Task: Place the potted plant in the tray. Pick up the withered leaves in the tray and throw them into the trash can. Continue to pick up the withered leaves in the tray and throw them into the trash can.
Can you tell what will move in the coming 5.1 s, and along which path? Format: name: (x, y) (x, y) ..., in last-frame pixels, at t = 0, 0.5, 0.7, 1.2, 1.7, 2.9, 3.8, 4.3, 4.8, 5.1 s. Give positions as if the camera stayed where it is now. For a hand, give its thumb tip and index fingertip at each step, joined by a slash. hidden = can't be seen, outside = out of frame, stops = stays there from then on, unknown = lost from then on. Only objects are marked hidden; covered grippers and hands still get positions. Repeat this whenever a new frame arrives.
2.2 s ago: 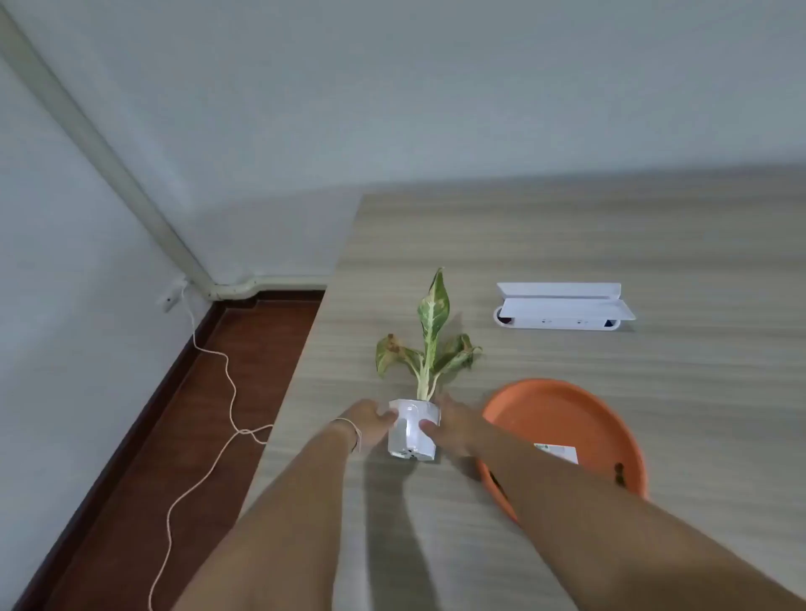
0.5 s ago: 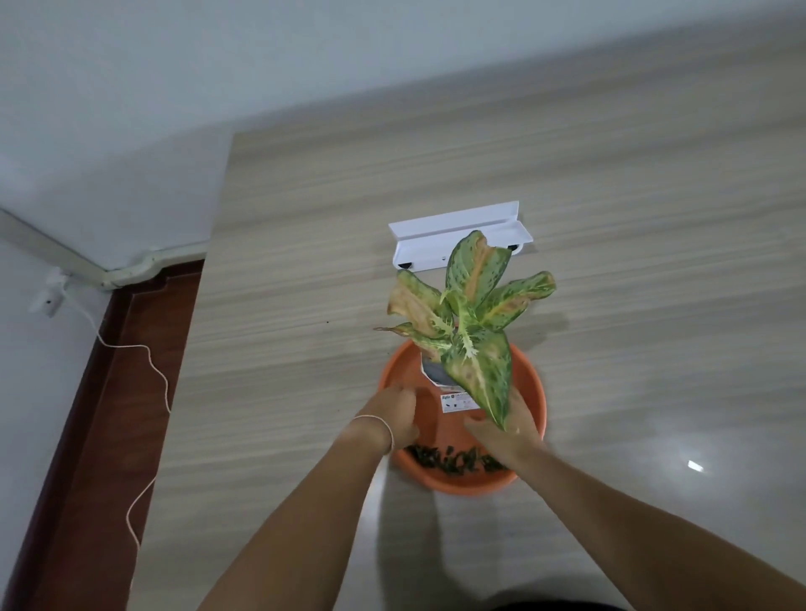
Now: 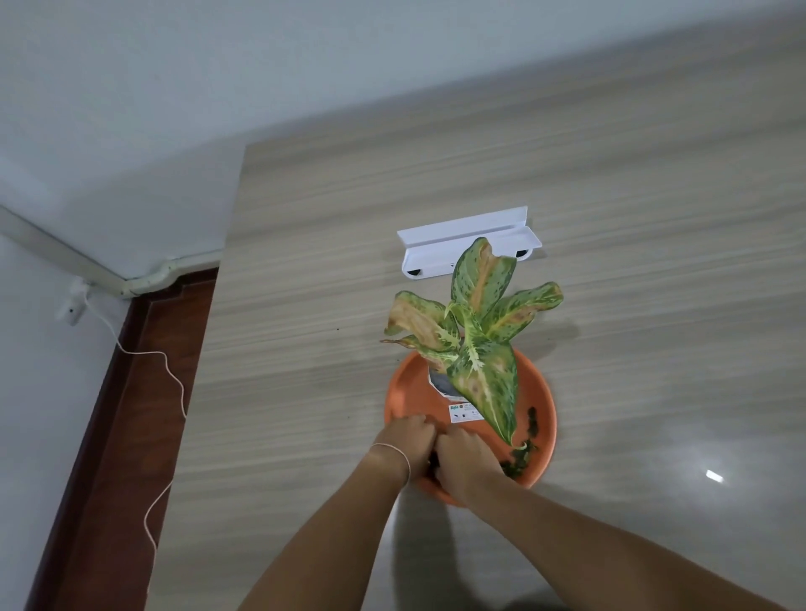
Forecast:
bunch of withered leaves: (433, 462) (449, 448) (451, 434) (315, 480) outside outside stops
bunch of withered leaves: hidden hidden hidden (486, 475) (486, 475) (486, 475) (486, 475) (470, 477) (461, 436) (402, 453)
left hand: (431, 456)/(433, 434) (425, 456)/(431, 453) (416, 439)/(423, 438) (250, 567)/(249, 567) outside outside (467, 473)/(464, 443) (459, 470)/(463, 464) (437, 471)/(447, 470) (357, 515)/(362, 513)

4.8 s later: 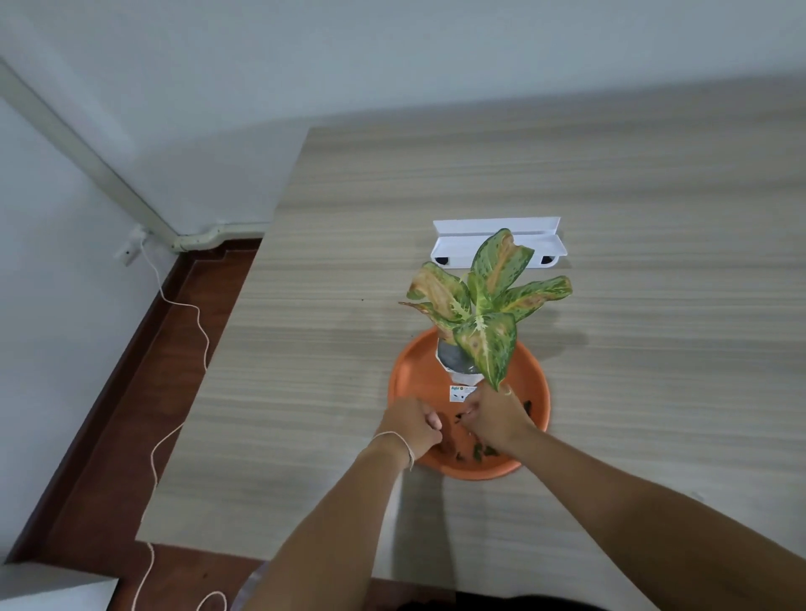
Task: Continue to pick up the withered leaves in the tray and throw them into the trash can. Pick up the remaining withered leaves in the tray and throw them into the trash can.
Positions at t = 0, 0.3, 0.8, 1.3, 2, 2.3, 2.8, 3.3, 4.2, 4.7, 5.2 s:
bunch of withered leaves: (458, 418) (400, 422) (216, 548) (222, 590) outside outside hidden hidden hidden hidden hidden
bunch of withered leaves: hidden (501, 436) (501, 436) (501, 436) (501, 436) (501, 436) (501, 436) (488, 443) (479, 434) (445, 432) (182, 582)
left hand: (430, 433)/(440, 434) (352, 452)/(356, 451) outside outside outside (233, 489)/(238, 486) (435, 432)/(442, 415) (468, 459)/(464, 423) (469, 433)/(465, 437) (382, 439)/(390, 441) outside
right hand: (473, 421)/(469, 429) (399, 432)/(390, 433) (133, 605)/outside outside (146, 594)/(145, 592) (314, 465)/(307, 466) (526, 413)/(510, 408) (507, 444)/(507, 438) (494, 434)/(492, 439) (446, 430)/(443, 430) (170, 587)/(158, 596)

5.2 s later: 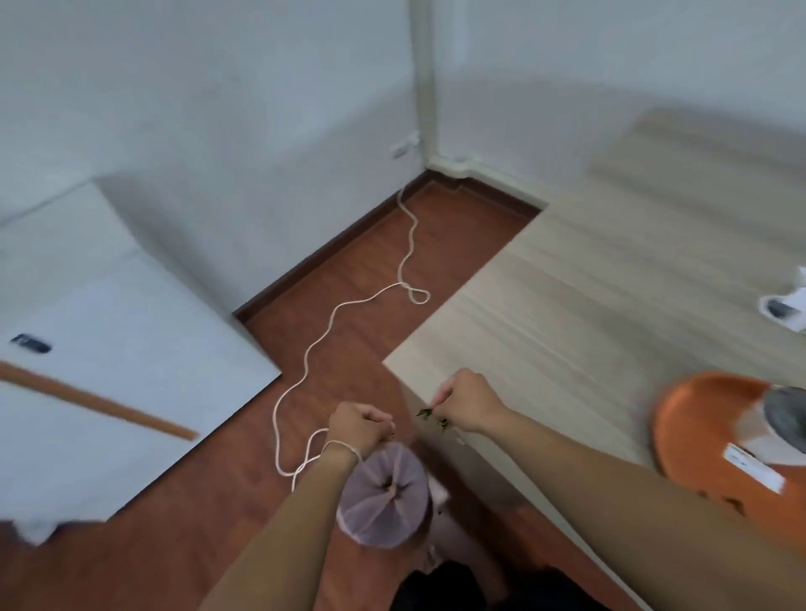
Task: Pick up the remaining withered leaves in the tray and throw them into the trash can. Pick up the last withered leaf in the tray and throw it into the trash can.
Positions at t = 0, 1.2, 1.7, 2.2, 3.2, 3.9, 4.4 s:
bunch of withered leaves: (433, 417) (390, 488) stops
small withered leaf scraps: (733, 504) (733, 504) (733, 504) (757, 525) (770, 499) (445, 430) (351, 442)
left hand: (389, 435)/(390, 429) (400, 409)/(393, 400) (715, 470)/(705, 442) (749, 520)/(731, 488) (727, 484)/(745, 484) (411, 433)/(409, 427) (313, 459)/(312, 451)
right hand: (439, 415)/(432, 415) (452, 430)/(446, 426) outside outside/(788, 497) outside (456, 430)/(450, 430) (346, 439)/(342, 442)

